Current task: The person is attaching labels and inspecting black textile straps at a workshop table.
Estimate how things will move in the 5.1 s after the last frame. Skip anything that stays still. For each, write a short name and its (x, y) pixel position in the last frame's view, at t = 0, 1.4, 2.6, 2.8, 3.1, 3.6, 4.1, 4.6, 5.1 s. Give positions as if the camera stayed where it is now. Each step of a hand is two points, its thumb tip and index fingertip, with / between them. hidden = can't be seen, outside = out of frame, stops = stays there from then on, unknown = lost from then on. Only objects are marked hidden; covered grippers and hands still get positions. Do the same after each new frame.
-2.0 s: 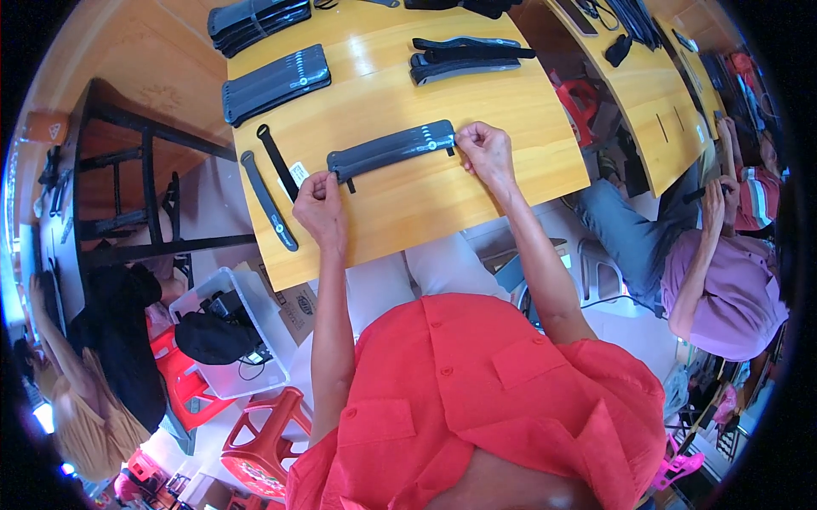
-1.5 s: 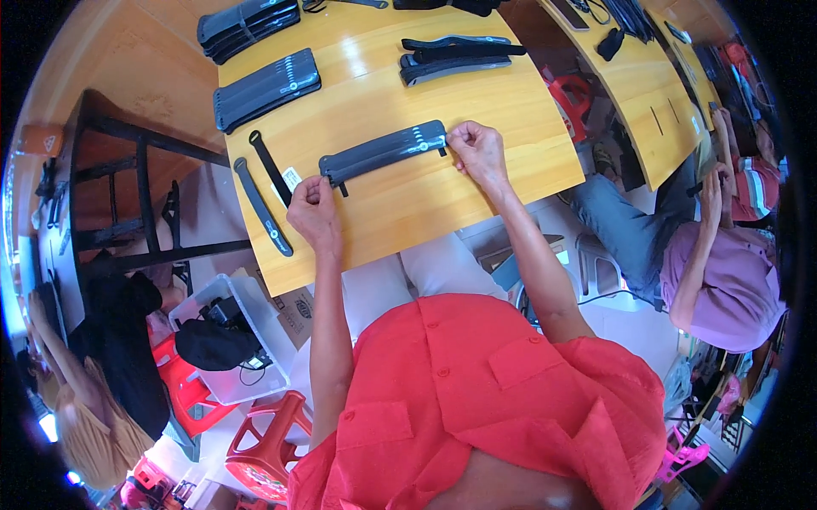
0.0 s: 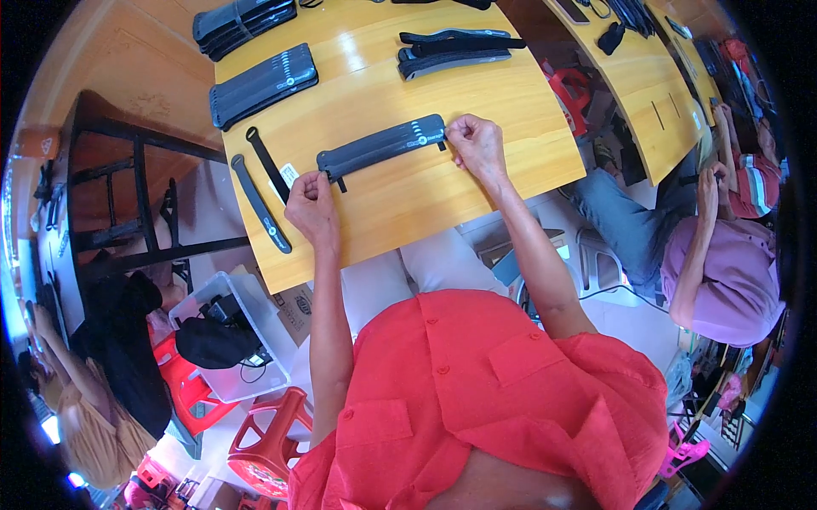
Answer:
left hand: (321, 174)/(320, 175) (320, 175)/(320, 176) (321, 174)/(319, 176) (320, 171)/(317, 173) (314, 168)/(314, 173) (374, 184)/(342, 154) (404, 196)/(367, 153) unknown

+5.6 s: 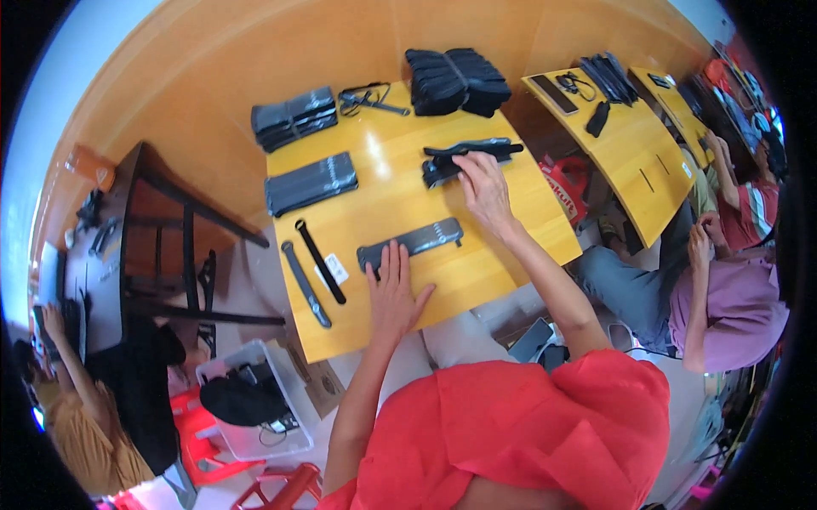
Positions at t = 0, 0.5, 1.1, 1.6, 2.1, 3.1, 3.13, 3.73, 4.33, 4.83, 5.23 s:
black hook-and-loop strap with logo: (320, 263) (320, 263) (320, 263) (320, 263) (320, 263) (314, 260) (315, 260) (361, 334) (412, 311) (425, 294) (418, 268)
right hand: (466, 177)/(462, 160) (426, 265)/(422, 231) (427, 255)/(423, 222) (407, 226)/(398, 201) (405, 228)/(395, 201) (348, 275)/(348, 267) (348, 275)/(348, 268) (406, 323)/(409, 317) (472, 290)/(467, 277) (483, 269)/(481, 267) (470, 247)/(471, 249)

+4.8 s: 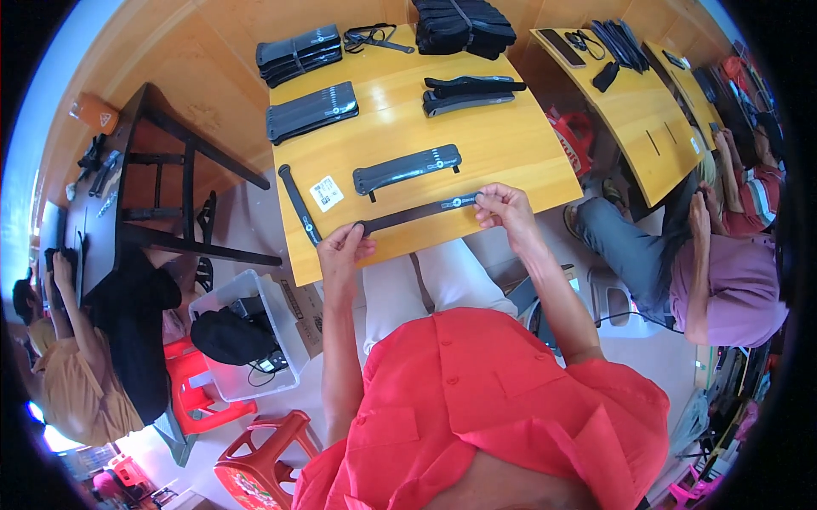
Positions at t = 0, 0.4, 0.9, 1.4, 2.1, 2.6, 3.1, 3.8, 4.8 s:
black hook-and-loop strap with logo: (417, 212) (412, 190) (412, 180) stops
left hand: (357, 226)/(363, 222) (359, 201)/(362, 203) (359, 192)/(359, 193) stops
right hand: (479, 196)/(477, 196) (468, 177)/(469, 179) (464, 167)/(465, 170) stops

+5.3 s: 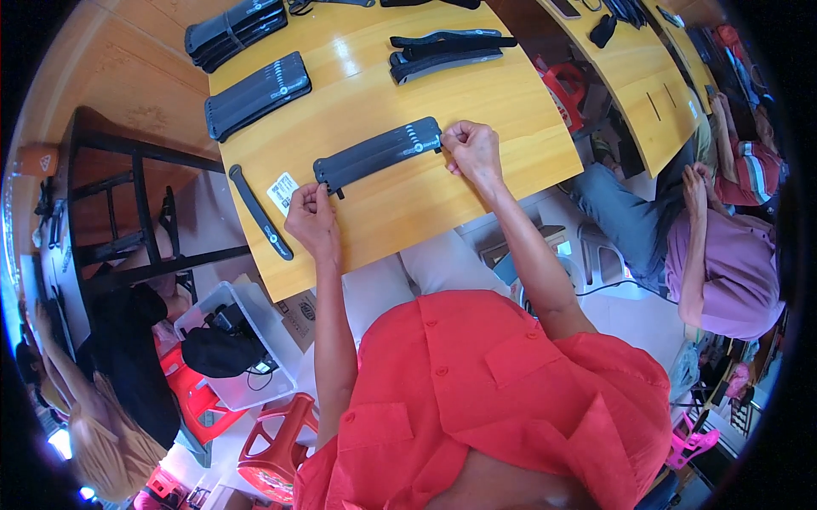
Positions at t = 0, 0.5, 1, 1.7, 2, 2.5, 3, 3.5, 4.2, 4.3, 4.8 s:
right hand: (446, 135)/(445, 144) (446, 135)/(445, 144) (444, 135)/(445, 142) (446, 135)/(446, 141) (446, 135)/(446, 140) (446, 134)/(445, 140) (455, 135)/(452, 132) (414, 178)/(413, 142) (393, 177)/(393, 134) (392, 181)/(392, 136) (409, 150)/(414, 107)

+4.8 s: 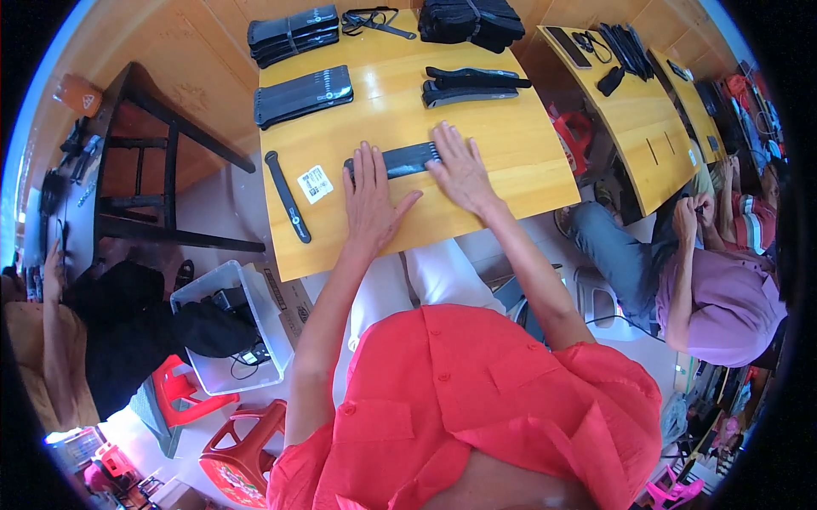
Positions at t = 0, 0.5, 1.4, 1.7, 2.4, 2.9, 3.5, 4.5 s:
dark grey hook-and-loop strap with logo: (286, 196) (286, 196) (286, 196) (286, 196) (323, 227) (324, 217) (328, 218) (329, 224)
right hand: (428, 165)/(437, 129) (469, 141)/(469, 122) (397, 164)/(396, 134) (302, 237)/(305, 196) (372, 244)/(369, 257) (400, 247)/(391, 240) (397, 255)/(387, 246) (396, 254)/(390, 248)

